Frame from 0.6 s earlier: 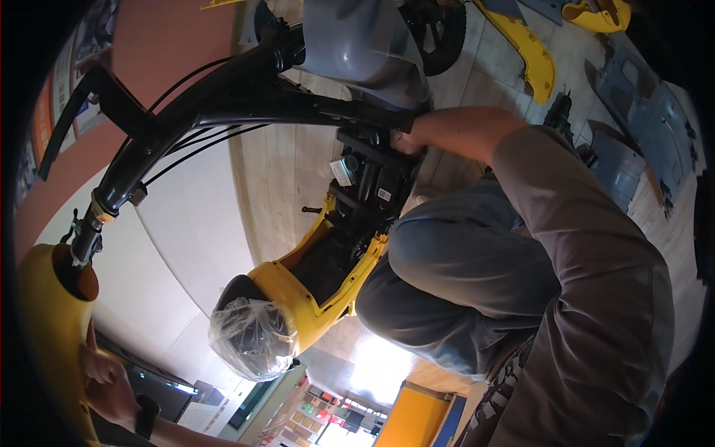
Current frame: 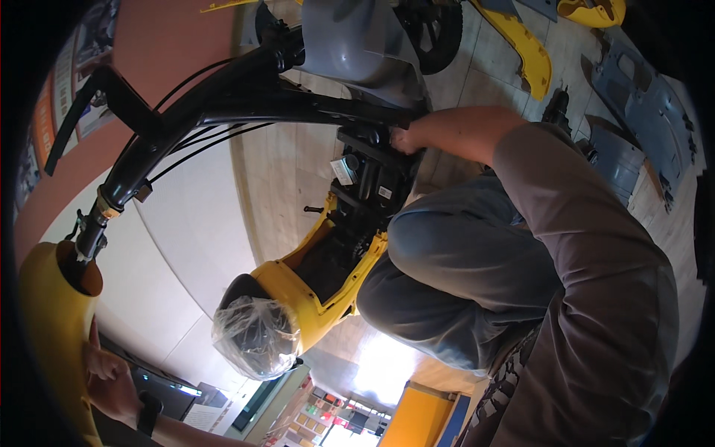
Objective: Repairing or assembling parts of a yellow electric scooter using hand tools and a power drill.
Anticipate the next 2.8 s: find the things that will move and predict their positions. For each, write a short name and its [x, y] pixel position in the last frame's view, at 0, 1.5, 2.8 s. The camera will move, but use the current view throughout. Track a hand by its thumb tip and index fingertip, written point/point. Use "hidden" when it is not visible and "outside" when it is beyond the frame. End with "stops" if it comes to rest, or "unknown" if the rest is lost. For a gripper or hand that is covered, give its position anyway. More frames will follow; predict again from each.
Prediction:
right hand: [411, 139]/[411, 133] [408, 151]/[404, 150] [405, 153]/[394, 149]

